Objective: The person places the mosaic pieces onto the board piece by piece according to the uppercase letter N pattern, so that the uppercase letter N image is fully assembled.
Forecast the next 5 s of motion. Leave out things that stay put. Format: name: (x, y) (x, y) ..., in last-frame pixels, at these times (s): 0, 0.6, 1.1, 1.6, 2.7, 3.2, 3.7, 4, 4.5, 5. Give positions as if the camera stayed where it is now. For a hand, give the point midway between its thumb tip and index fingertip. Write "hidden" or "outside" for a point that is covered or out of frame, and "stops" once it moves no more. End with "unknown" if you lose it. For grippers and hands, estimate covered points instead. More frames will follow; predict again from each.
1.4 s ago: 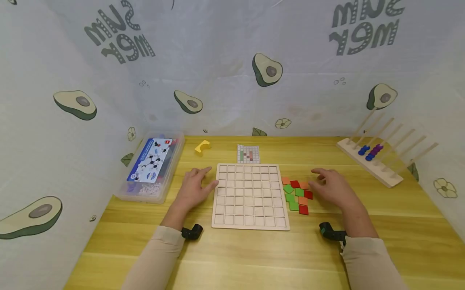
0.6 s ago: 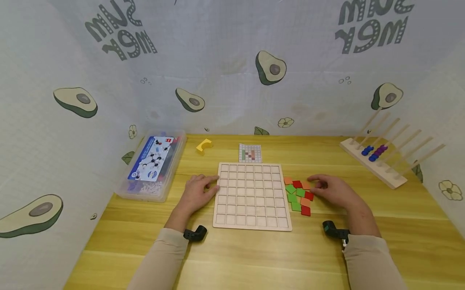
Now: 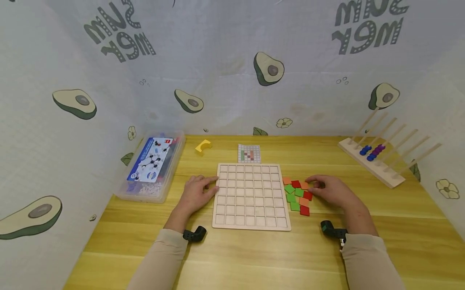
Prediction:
orange square tile: (304, 185) (305, 185) (302, 183) (285, 184) (259, 184) stops
right hand: (317, 187) (317, 188) (313, 185) (295, 186) (269, 186) (269, 185) (273, 182) (286, 176) (297, 178) (298, 181)

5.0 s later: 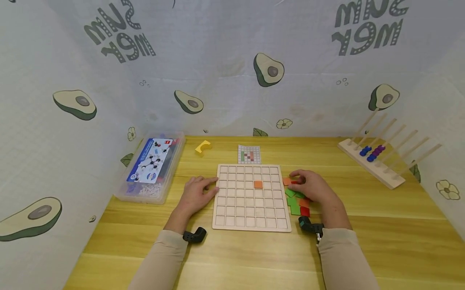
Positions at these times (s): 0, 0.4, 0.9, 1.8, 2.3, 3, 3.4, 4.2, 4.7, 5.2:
orange square tile: (287, 182) (287, 182) (286, 182) (288, 181) (279, 182) (261, 192) stops
right hand: (298, 182) (299, 181) (297, 183) (298, 183) (288, 184) (272, 194) (268, 197) (275, 190) (299, 191) (317, 201)

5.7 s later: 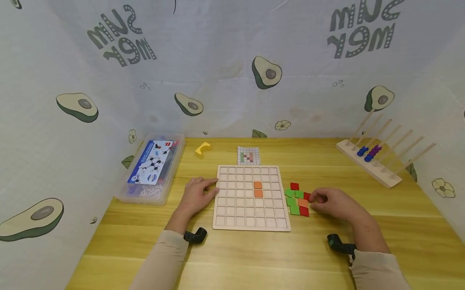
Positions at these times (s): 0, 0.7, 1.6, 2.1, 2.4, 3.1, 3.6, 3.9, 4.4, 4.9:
orange square tile: (303, 203) (303, 203) (303, 203) (302, 201) (292, 200) (265, 205) (259, 205) stops
right hand: (320, 206) (316, 207) (314, 207) (312, 204) (303, 203) (275, 209) (270, 209) (270, 208) (271, 205) (275, 202)

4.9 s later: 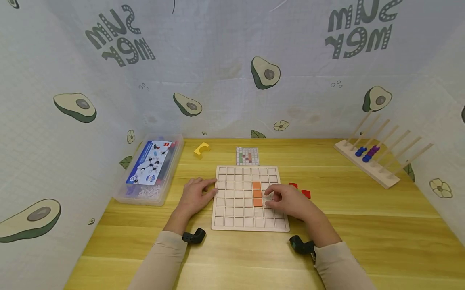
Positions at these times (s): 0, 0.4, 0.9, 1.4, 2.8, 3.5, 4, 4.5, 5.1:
red square tile: (307, 194) (307, 194) (307, 194) (306, 194) (300, 192) (270, 204) (260, 211) stops
right hand: (274, 202) (295, 194) (312, 194) (315, 196) (309, 195) (280, 208) (270, 214) stops

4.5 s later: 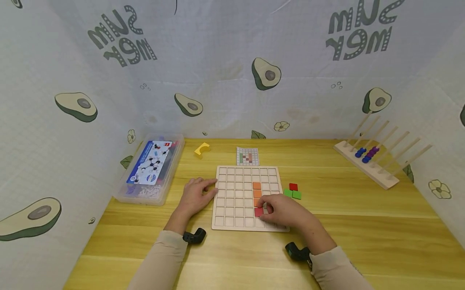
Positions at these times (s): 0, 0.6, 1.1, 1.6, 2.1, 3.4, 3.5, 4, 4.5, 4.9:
red square tile: (294, 187) (294, 187) (294, 187) (294, 187) (294, 187) (293, 187) (291, 187) (276, 188) (258, 200) (251, 205)
right hand: (268, 215) (269, 214) (288, 199) (305, 190) (308, 188) (304, 189) (302, 189) (288, 192) (271, 203) (263, 207)

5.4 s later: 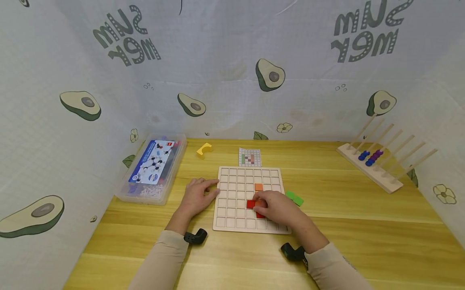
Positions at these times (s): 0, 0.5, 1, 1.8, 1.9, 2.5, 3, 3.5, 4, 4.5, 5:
red square tile: (304, 219) (304, 219) (304, 219) (304, 219) (304, 219) (304, 219) (304, 219) (299, 215) (278, 213) (260, 211) (250, 207)
right hand: (262, 208) (263, 209) (268, 207) (295, 209) (298, 212) (311, 222) (314, 224) (307, 220) (287, 217) (270, 214) (259, 209)

